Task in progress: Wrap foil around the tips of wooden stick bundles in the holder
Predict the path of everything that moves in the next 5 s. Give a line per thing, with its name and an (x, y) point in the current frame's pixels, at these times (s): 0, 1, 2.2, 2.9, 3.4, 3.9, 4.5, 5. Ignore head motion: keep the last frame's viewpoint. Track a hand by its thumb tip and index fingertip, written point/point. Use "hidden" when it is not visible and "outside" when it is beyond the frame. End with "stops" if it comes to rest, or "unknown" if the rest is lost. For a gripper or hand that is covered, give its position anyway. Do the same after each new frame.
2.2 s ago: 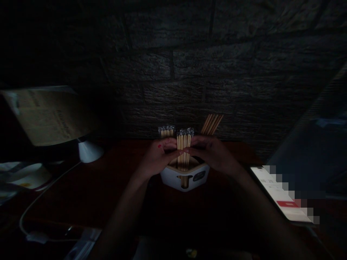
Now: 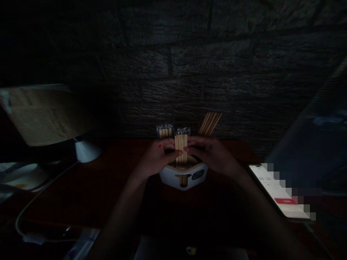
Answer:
left hand: (183, 152)/(185, 149) (183, 149)/(182, 141) stops
right hand: (186, 149)/(178, 141) (187, 151)/(185, 144) (187, 149)/(184, 140) (186, 150)/(183, 145) (186, 150)/(183, 144) (185, 155)/(180, 145) (186, 153)/(181, 141) (185, 154)/(180, 145)

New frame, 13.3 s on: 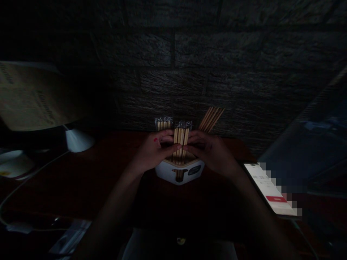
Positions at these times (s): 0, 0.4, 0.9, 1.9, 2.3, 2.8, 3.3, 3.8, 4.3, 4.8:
left hand: (182, 146)/(182, 140) (182, 144)/(182, 138) (182, 141)/(182, 138) (180, 139)/(180, 139) (180, 140)/(181, 139) (178, 137)/(177, 133) (178, 138)/(181, 135) (179, 140)/(179, 133) (179, 139)/(178, 132) (179, 139)/(181, 136)

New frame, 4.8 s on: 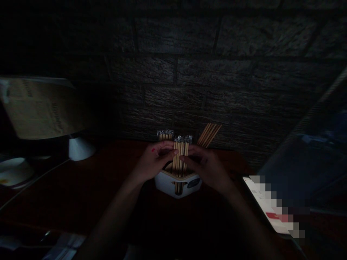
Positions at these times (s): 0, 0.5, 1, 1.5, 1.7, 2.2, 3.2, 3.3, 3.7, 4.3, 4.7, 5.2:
right hand: (182, 158)/(178, 152) (183, 159)/(182, 152) (183, 157)/(182, 153) (184, 156)/(182, 153) (184, 156)/(182, 152) (184, 156)/(183, 152) (184, 157)/(183, 151) (184, 157)/(183, 151) (185, 156)/(183, 151) (187, 156)/(184, 155) (187, 156)/(185, 153) (186, 156)/(184, 146)

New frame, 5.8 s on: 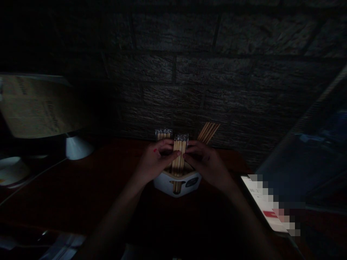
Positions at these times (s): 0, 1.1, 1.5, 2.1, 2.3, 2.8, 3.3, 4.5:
right hand: (185, 156)/(183, 151) (181, 163)/(182, 143) (179, 163)/(180, 144) (179, 160)/(178, 147) (179, 160)/(178, 147) (180, 159)/(176, 151) (179, 160)/(176, 150) (182, 157)/(180, 151)

